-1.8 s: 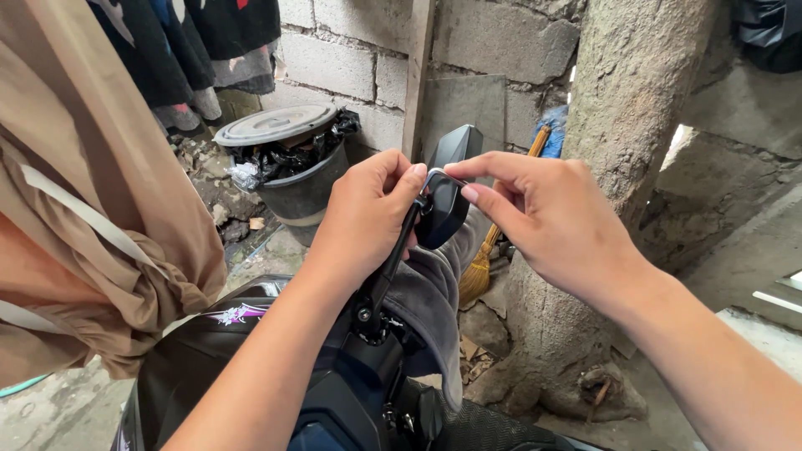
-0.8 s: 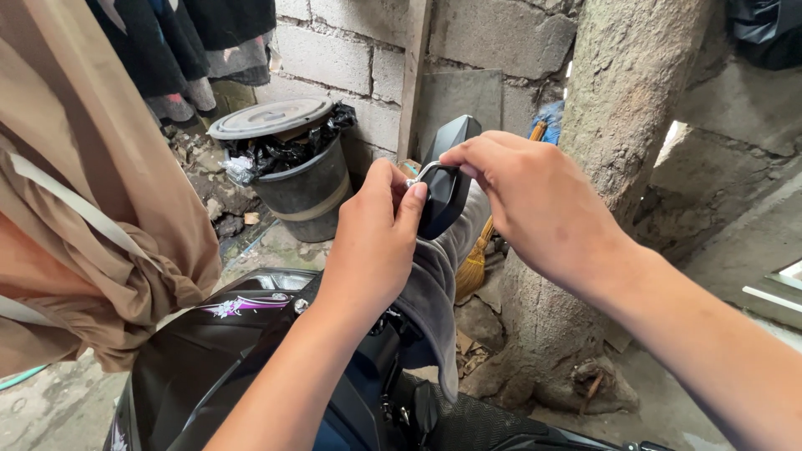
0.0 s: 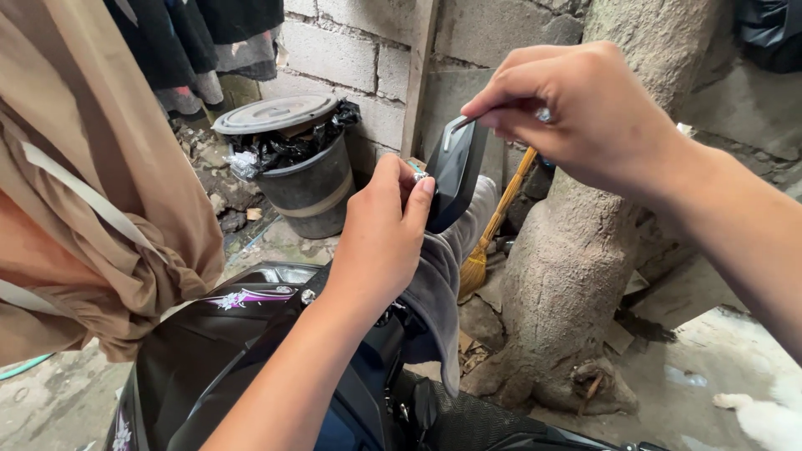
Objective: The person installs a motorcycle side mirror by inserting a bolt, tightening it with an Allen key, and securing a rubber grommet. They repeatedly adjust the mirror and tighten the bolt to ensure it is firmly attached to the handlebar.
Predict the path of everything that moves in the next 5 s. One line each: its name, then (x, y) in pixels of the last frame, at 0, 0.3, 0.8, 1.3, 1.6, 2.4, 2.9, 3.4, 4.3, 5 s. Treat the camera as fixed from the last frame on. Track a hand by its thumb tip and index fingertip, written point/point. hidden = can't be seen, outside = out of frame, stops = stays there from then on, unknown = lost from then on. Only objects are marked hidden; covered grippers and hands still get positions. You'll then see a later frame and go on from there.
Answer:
black motorcycle side mirror: (452, 175) (449, 188) (449, 189) (453, 188) (448, 176) (436, 177) (438, 157) (437, 153) (432, 176) (436, 170)
silver Allen key: (464, 123) (439, 154) (452, 151) (457, 147) (451, 149) (406, 144) (400, 71) (463, 88) (445, 89) (470, 107)
left hand: (429, 178)/(412, 188) (429, 180)/(412, 189) (428, 179)/(413, 191) (436, 189)/(412, 197) (480, 195)/(453, 210) (473, 196)/(430, 220) (478, 184)/(425, 211) (464, 162)/(433, 213) (395, 161)/(429, 209) (396, 229)/(426, 239)
right hand: (489, 123)/(478, 115) (456, 152)/(459, 153) (451, 163)/(448, 157) (458, 164)/(428, 143) (462, 158)/(435, 150) (358, 119)/(403, 153) (389, 53)/(405, 93) (446, 87)/(455, 128) (420, 108)/(423, 116) (434, 93)/(425, 129)

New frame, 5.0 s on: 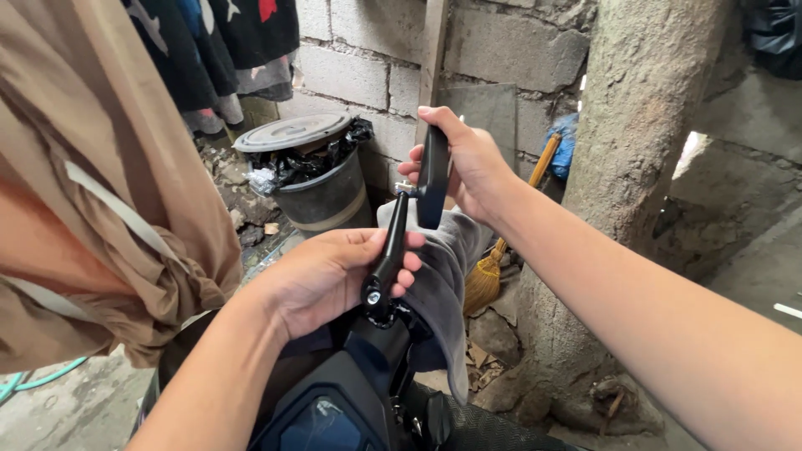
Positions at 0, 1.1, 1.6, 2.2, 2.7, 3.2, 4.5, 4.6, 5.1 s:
black motorcycle side mirror: (431, 179) (434, 185) (439, 177) (462, 156) (462, 156) (462, 156) (433, 168) (441, 169) (447, 175)
silver Allen key: (461, 120) (472, 124) (475, 152) outside outside hidden hidden hidden hidden
left hand: (390, 232)/(419, 243) (403, 197)/(410, 250) (401, 195)/(407, 241) (784, 417)/(775, 403) outside (728, 371)/(735, 361) (373, 203)/(410, 218) (374, 208)/(408, 222) (433, 214)/(414, 241)
right hand: (426, 108)/(421, 141) (450, 104)/(436, 136) (486, 121)/(472, 159) outside outside outside (437, 89)/(433, 132) (452, 89)/(443, 132) (446, 113)/(451, 132)

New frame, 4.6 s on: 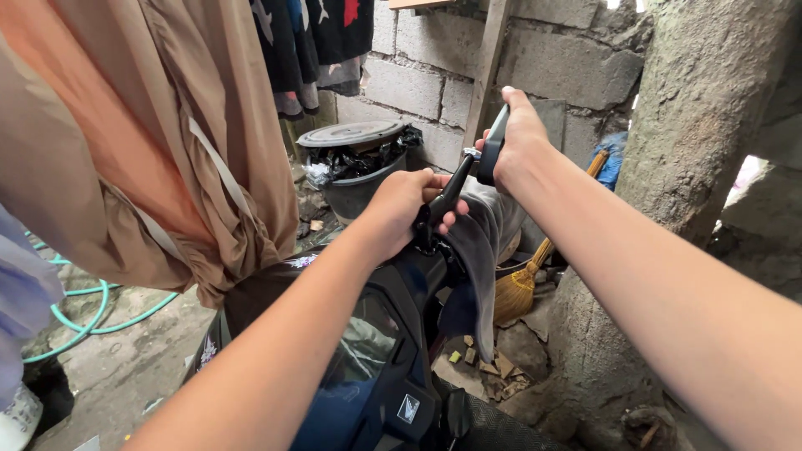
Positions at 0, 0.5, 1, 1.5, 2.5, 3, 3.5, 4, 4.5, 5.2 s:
black motorcycle side mirror: (490, 150) (495, 153) (495, 151) (485, 152) (514, 155) (515, 160) (479, 142) stops
left hand: (431, 174)/(458, 188) (480, 182)/(461, 203) (445, 232)/(447, 194) (460, 210)/(467, 202) (466, 159)/(477, 192) (475, 164)/(469, 189) (448, 140)/(451, 176) (450, 133)/(457, 182) (453, 135)/(457, 181) (457, 142)/(459, 181)
right hand: (506, 86)/(493, 123) (499, 104)/(502, 121) (502, 102)/(502, 119) (488, 104)/(494, 123) (537, 94)/(519, 117) (552, 114)/(528, 112) (496, 92)/(472, 106) (499, 74)/(473, 114) (490, 78)/(475, 113) (481, 88)/(485, 103)

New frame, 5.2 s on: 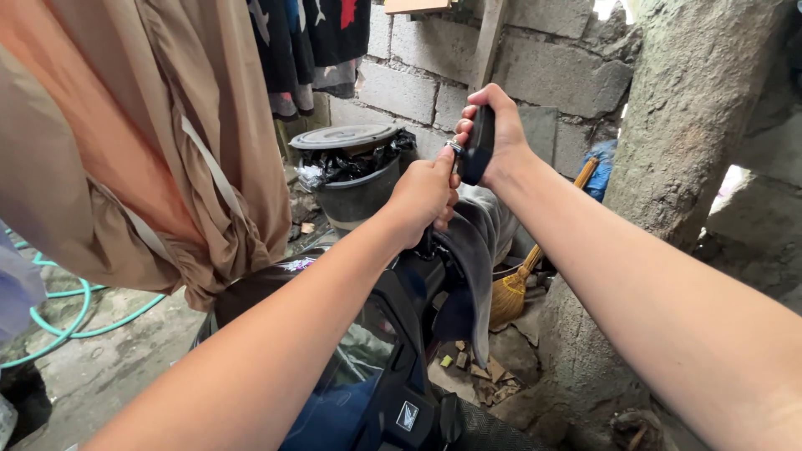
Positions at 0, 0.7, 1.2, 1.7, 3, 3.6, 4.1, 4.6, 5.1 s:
black motorcycle side mirror: (476, 147) (489, 138) (480, 140) (486, 140) (476, 143) (487, 142) (469, 105) stops
left hand: (451, 147)/(454, 186) (457, 149)/(457, 186) (454, 149)/(457, 185) (446, 160)/(469, 191) (443, 154)/(451, 190) (432, 194)/(434, 184) (641, 350)/(667, 321) outside outside
right hand: (474, 94)/(479, 109) (497, 76)/(488, 96) (484, 81)/(491, 99) (476, 84)/(491, 115) (490, 76)/(488, 107) (501, 89)/(494, 118) outside outside outside

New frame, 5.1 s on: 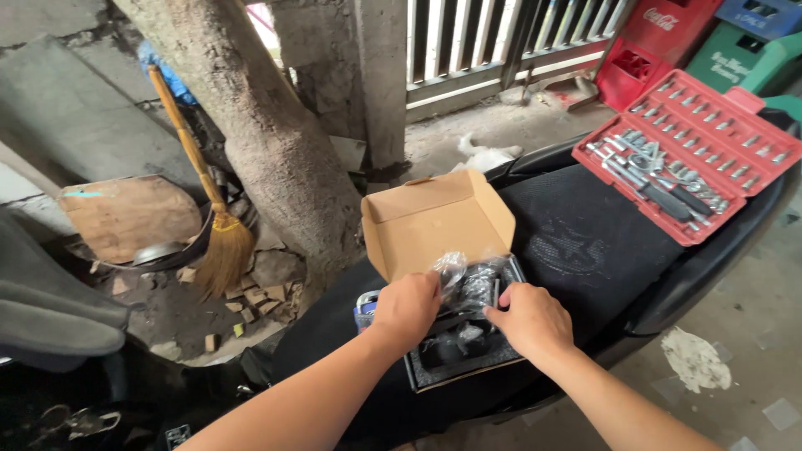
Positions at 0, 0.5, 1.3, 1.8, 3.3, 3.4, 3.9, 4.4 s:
silver Allen key: (495, 297) (516, 263) (487, 359) (487, 359) hidden hidden hidden hidden
silver Allen key: hidden hidden (445, 321) (441, 330) outside outside outside outside
clear plastic bag of hardware: (461, 281) (438, 293) (433, 252) (406, 284) hidden hidden hidden hidden
left hand: (436, 297)/(432, 297) (406, 292)/(402, 284) (421, 263)/(408, 250) (402, 296)/(390, 295) outside outside outside outside
right hand: (486, 311)/(503, 309) (525, 251)/(519, 262) (462, 320)/(453, 317) (457, 331)/(452, 323) outside outside outside outside

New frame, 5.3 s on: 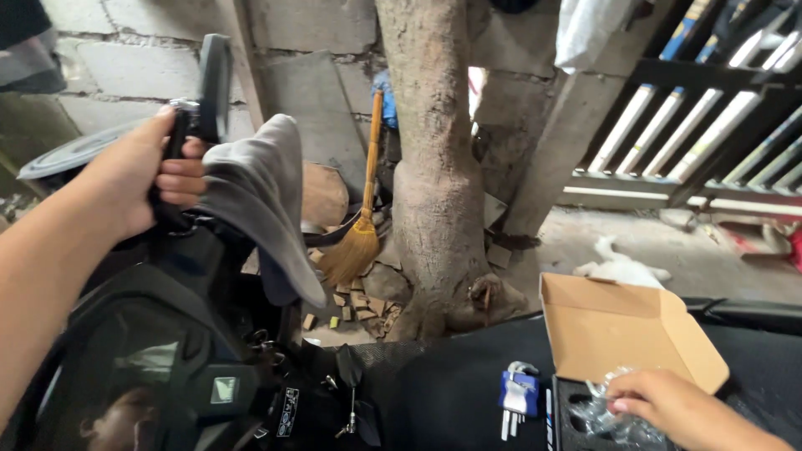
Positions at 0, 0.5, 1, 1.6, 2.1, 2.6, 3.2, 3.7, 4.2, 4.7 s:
black motorcycle side mirror: (211, 94) (208, 97) (174, 81) (174, 81) (261, 90) (261, 91) (244, 93) (225, 86) (215, 98) hidden
clear plastic bag of hardware: (608, 411) (600, 400) (619, 383) (620, 438) (620, 438) (620, 438) (620, 438) (620, 438) (620, 438) (642, 392)
left hand: (178, 110)/(184, 153) (196, 115)/(190, 143) (590, 364)/(606, 341) (340, 199)/(343, 183) (203, 111)/(220, 153) (186, 90)/(217, 148) (194, 99)/(219, 150) (173, 124)/(209, 152) (202, 108)/(198, 103) (613, 428)/(609, 423)
right hand: (616, 410)/(615, 404) (609, 416)/(592, 404) (626, 395)/(619, 380) (431, 125)/(415, 125) (239, 39)/(232, 67) (243, 29)/(233, 49) (234, 20)/(230, 47) (219, 21)/(220, 50) (468, 73)/(450, 92) (630, 422)/(619, 407)

